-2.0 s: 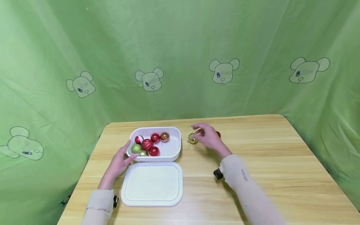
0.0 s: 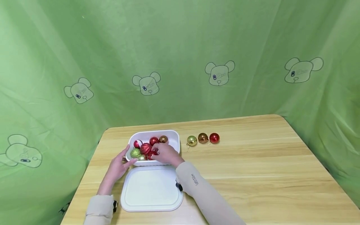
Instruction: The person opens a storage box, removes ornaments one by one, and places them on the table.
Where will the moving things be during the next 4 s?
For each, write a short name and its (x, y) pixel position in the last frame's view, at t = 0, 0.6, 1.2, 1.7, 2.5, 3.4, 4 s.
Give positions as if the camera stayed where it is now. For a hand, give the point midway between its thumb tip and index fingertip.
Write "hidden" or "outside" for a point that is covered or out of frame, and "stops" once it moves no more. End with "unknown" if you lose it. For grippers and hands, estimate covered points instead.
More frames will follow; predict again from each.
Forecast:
shiny red ball ornament: (153, 155) (153, 154) (155, 152) (159, 149) (166, 145) (182, 137) (205, 133)
right hand: (160, 153) (161, 152) (162, 150) (166, 147) (173, 144) (190, 135) (213, 131)

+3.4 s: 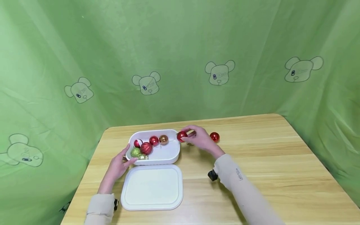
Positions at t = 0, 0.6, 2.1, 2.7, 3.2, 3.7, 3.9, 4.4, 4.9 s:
shiny red ball ornament: (182, 136) (205, 133) (226, 132) (227, 135) stops
right hand: (190, 135) (213, 131) (233, 130) (234, 133) (233, 135) (233, 135) (233, 134) (237, 131) (229, 127)

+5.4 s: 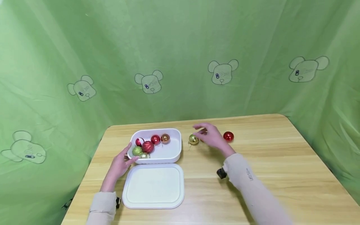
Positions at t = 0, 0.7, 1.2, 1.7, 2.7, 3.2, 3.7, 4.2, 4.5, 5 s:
shiny bronze ball ornament: (165, 138) (165, 138) (164, 140) (162, 142) (166, 137) (170, 135) (180, 134) (188, 133) (193, 132) (206, 131)
right hand: (202, 130) (170, 135) (169, 138) (169, 143) (172, 137) (177, 135) (186, 134) (194, 133) (200, 131) (214, 130)

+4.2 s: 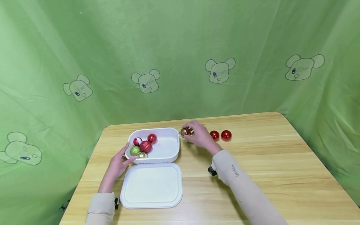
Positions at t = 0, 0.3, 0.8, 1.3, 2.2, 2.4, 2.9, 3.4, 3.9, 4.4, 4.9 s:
shiny bronze ball ornament: (186, 132) (191, 131) (204, 130) (216, 127) (235, 127) (236, 127) (238, 131) (237, 133) (238, 134) stops
right hand: (192, 132) (198, 130) (212, 129) (224, 126) (242, 126) (244, 127) (245, 129) stops

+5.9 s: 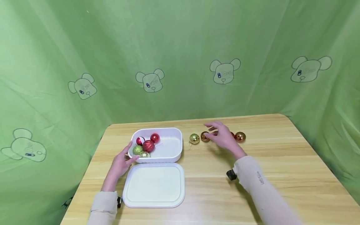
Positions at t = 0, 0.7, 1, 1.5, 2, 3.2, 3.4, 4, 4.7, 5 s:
ribbed red ball ornament: (148, 146) (148, 146) (148, 146) (149, 145) (149, 146) (152, 146) (152, 146) (160, 142) (183, 139) (190, 140)
right hand: (213, 129) (176, 140) (164, 144) (158, 143) (157, 146) (158, 145) (159, 145) (166, 140) (190, 138) (196, 139)

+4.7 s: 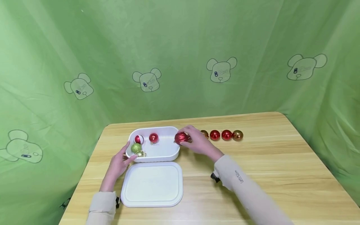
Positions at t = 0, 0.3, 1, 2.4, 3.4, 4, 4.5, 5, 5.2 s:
ribbed red ball ornament: (181, 138) (188, 139) (193, 145) (193, 148) stops
right hand: (188, 137) (194, 138) (200, 143) (201, 144) (177, 136) (159, 136) (159, 140) stops

